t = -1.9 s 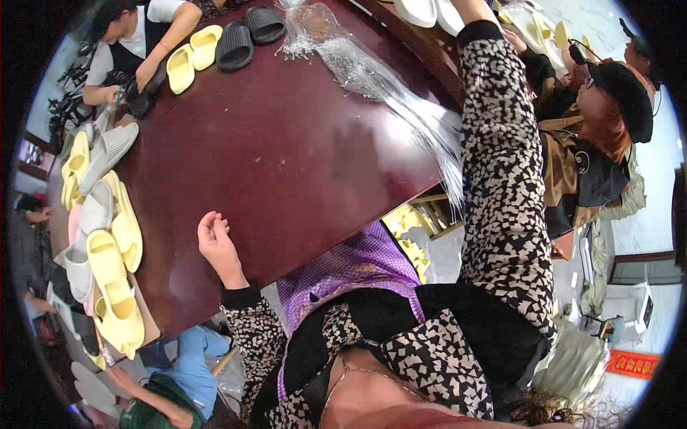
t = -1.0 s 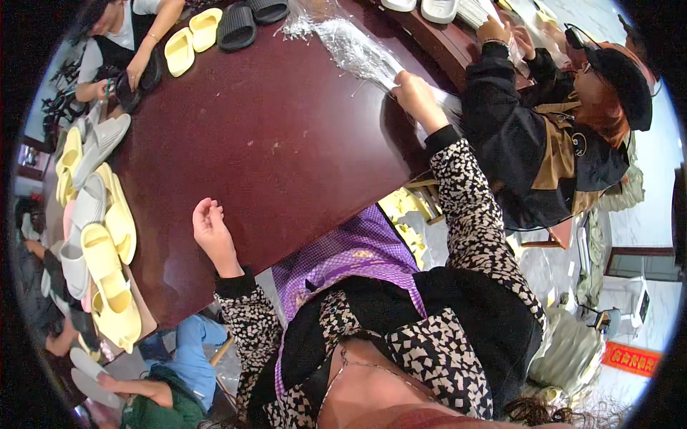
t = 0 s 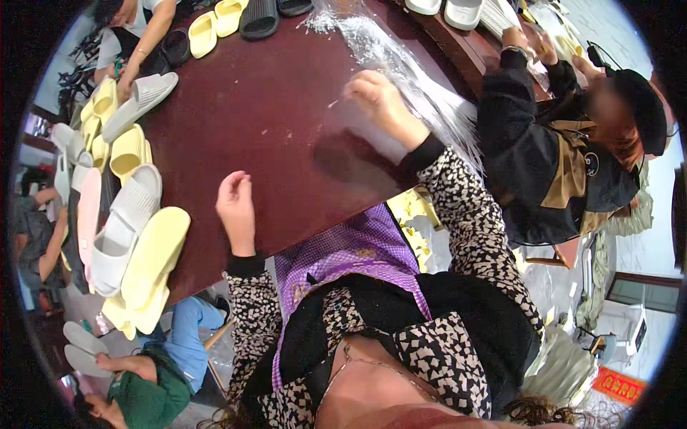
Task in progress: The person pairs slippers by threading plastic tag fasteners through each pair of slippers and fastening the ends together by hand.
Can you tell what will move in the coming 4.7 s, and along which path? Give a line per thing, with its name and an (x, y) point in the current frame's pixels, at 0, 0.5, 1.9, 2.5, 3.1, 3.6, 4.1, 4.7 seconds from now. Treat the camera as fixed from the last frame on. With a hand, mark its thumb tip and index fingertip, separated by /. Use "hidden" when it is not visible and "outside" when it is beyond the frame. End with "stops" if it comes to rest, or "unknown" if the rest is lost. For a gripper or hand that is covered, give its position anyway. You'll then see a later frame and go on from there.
light gray slipper (left foot): (112, 261) (112, 261) (112, 261) (112, 261) (112, 261) (118, 334) (151, 313) (250, 199)
light gray slipper (right foot): (135, 209) (135, 209) (135, 209) (135, 209) (135, 209) (143, 257) (200, 203) (290, 191)
single plastic tag fastener: (335, 103) (320, 141) (213, 208) (211, 219) hidden hidden hidden hidden
left hand: (243, 179)/(241, 173) (331, 134)/(332, 123) (179, 219)/(181, 216) (221, 222)/(226, 216) (149, 320)/(151, 315) (154, 315)/(158, 308) (144, 302)/(151, 296) (223, 153)/(219, 145)
right hand: (351, 98)/(349, 95) (331, 140)/(327, 135) (395, 107)/(390, 94) (284, 225)/(271, 217) (184, 158)/(184, 161) (163, 205)/(170, 208) (242, 100)/(253, 105) (302, 62)/(303, 62)

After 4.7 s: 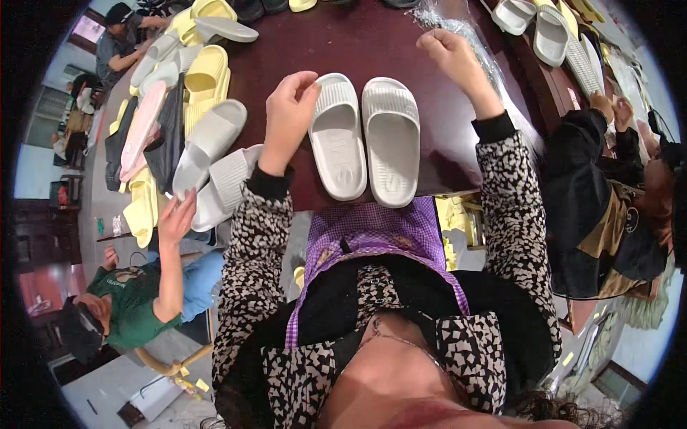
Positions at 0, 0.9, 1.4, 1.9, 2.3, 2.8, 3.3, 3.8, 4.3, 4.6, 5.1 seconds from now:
single plastic tag fastener: hidden (372, 179) (366, 197) (351, 210) (348, 210) (365, 152) (368, 154) (371, 166) (370, 163) (368, 160) (371, 142)
left hand: (320, 89)/(316, 81) (365, 185)/(366, 179) (340, 195)/(341, 192) (333, 201)/(334, 199) (327, 199)/(329, 195) (351, 148)/(351, 145) (359, 153)/(357, 152) (353, 177)/(350, 176) (348, 180)/(344, 179) (346, 179)/(341, 179) (348, 135)/(346, 133)
right hand: (421, 39)/(418, 39) (427, 166)/(412, 154) (410, 205)/(397, 191) (391, 219)/(382, 209) (382, 213)/(374, 204) (399, 149)/(395, 145) (402, 149)/(398, 145) (405, 151)/(400, 147) (406, 153)/(399, 147) (406, 154)/(399, 147) (407, 141)/(395, 131)

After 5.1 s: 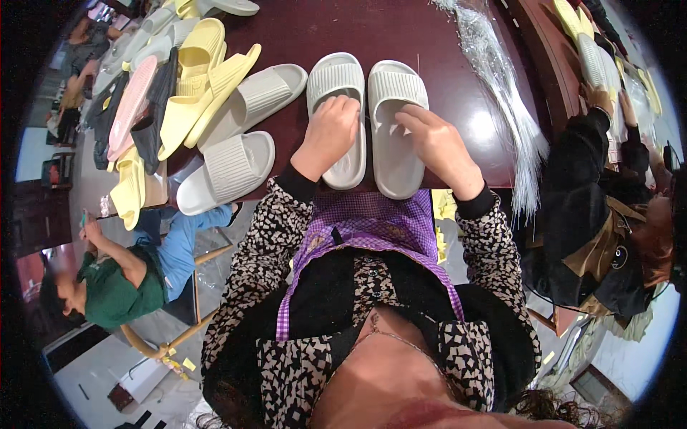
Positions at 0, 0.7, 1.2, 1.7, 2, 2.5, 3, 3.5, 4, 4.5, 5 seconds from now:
single plastic tag fastener: (378, 125) (369, 107) (382, 81) (403, 45) (381, 51) (379, 48) (375, 52) (374, 53) (373, 53) (375, 62) (366, 49)
left hand: (353, 116)/(352, 113) (357, 113)/(357, 110) (377, 114)/(376, 110) (388, 103)/(391, 92) (377, 62)/(379, 55) (377, 51)/(380, 54) (371, 49)/(375, 51) (370, 49)/(374, 51) (370, 53)/(373, 54) (375, 60)/(378, 60) (354, 53)/(356, 51)
right hand: (416, 128)/(404, 116) (408, 65)/(411, 68) (366, 50)/(363, 48) (406, 49)/(405, 47) (382, 48)/(381, 47) (391, 52)/(387, 50) (385, 55)/(382, 52) (385, 56)/(381, 53) (384, 57)/(381, 50) (386, 62)/(384, 51) (423, 82)/(422, 74)

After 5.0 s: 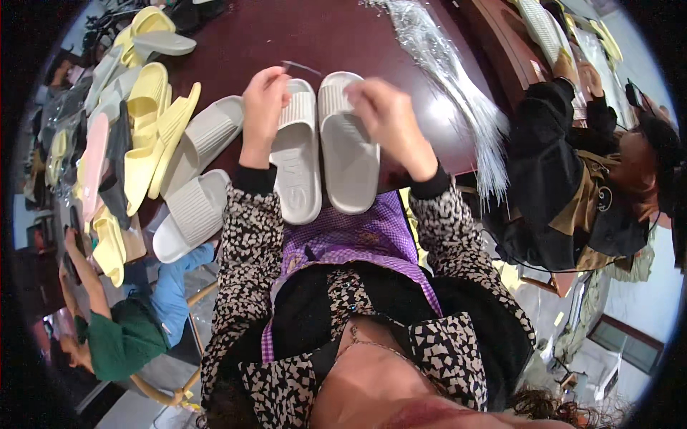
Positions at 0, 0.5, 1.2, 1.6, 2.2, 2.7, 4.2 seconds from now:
light gray slipper (left foot): (296, 150) (300, 141) (293, 153) (398, 80) (509, 14) (488, 8) (488, 8)
light gray slipper (right foot): (349, 143) (359, 124) (344, 131) (460, 64) (560, 30) (546, 35) (546, 35)
clear bag of plastic tag fasteners: (442, 69) (442, 69) (442, 69) (442, 69) (442, 69) (442, 69) (467, 55)
left hand: (286, 78)/(289, 75) (259, 108)/(261, 102) (250, 128)/(256, 123) (263, 136)/(269, 132) (266, 119)/(270, 115) (263, 121)/(268, 117) (388, 88)/(389, 89)
right hand: (357, 93)/(354, 86) (332, 131)/(324, 117) (315, 129)/(315, 108) (429, 53)/(427, 43) (516, 8)/(513, 2) (439, 76)/(447, 71) (459, 55)/(460, 58)

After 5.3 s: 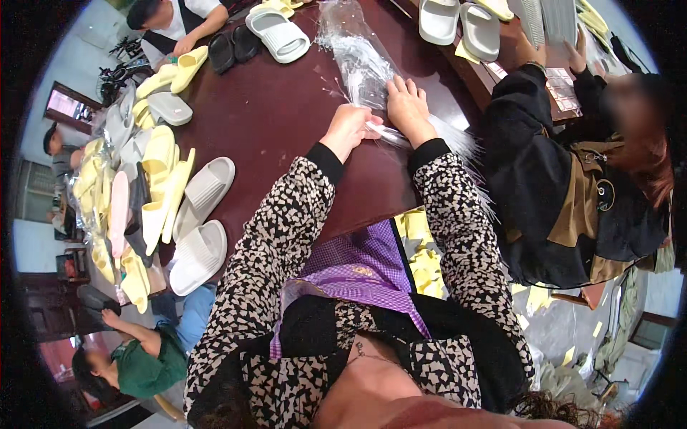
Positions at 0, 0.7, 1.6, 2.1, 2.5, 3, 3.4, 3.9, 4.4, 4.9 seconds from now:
light gray slipper (left foot): (204, 195) (204, 195) (204, 195) (204, 195) (204, 195) (204, 195) (204, 195) (215, 197) (250, 206) (257, 212)
light gray slipper (right foot): (198, 257) (198, 257) (198, 257) (198, 257) (198, 257) (198, 257) (226, 264) (236, 233) (296, 200) (310, 202)
small bunch of plastic tag fasteners: (376, 127) (339, 152) (292, 143) (316, 148) (316, 148) (316, 148) (316, 148) (316, 148) (316, 148) (350, 90)
clear bag of plastic tag fasteners: (378, 80) (383, 86) (365, 70) (364, 81) (397, 87) stops
left hand: (371, 111)/(374, 111) (353, 158)/(362, 162) (283, 129)/(294, 128) (287, 166)/(298, 161) (231, 260)/(228, 249) (195, 286)/(187, 274) (210, 260)/(206, 250) (208, 222)/(206, 212) (268, 196)/(259, 199) (260, 202)/(256, 194)
right hand: (390, 99)/(388, 83) (393, 91)/(390, 75) (379, 75)/(377, 62) (372, 77)/(370, 61) (312, 186)/(303, 175) (344, 106)/(339, 97) (300, 161)/(291, 148) (335, 209)/(328, 195) (337, 139)/(338, 131) (354, 104)/(363, 100)

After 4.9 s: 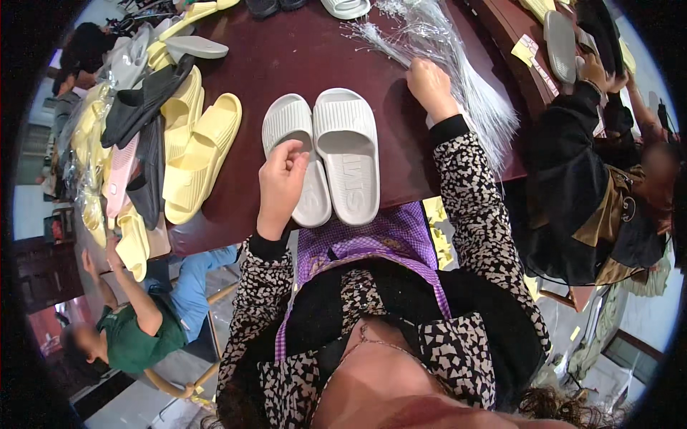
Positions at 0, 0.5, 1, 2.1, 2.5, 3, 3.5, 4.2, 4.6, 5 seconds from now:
single plastic tag fastener: hidden hidden (394, 84) (254, 116) (285, 169) (285, 212) (337, 245) (340, 224) (333, 223) (332, 227)
small bunch of plastic tag fasteners: (403, 58) (396, 65) (392, 77) (407, 68) (419, 95) stops
left hand: (305, 155)/(299, 146) (369, 117)/(366, 104) (390, 87)/(389, 82) (263, 152)/(261, 152) (279, 187)/(277, 186) (301, 248)/(298, 245) (314, 254)/(312, 252) (312, 226)/(310, 225) (303, 222)/(301, 221) (302, 216)/(300, 215)
right hand: (406, 72)/(414, 70) (409, 71)/(412, 71) (402, 89)/(401, 86) (416, 73)/(417, 71) (375, 113)/(363, 101) (342, 209)/(327, 202) (368, 232)/(361, 225) (376, 219)/(373, 214) (368, 222)/(369, 218) (365, 218)/(365, 215)

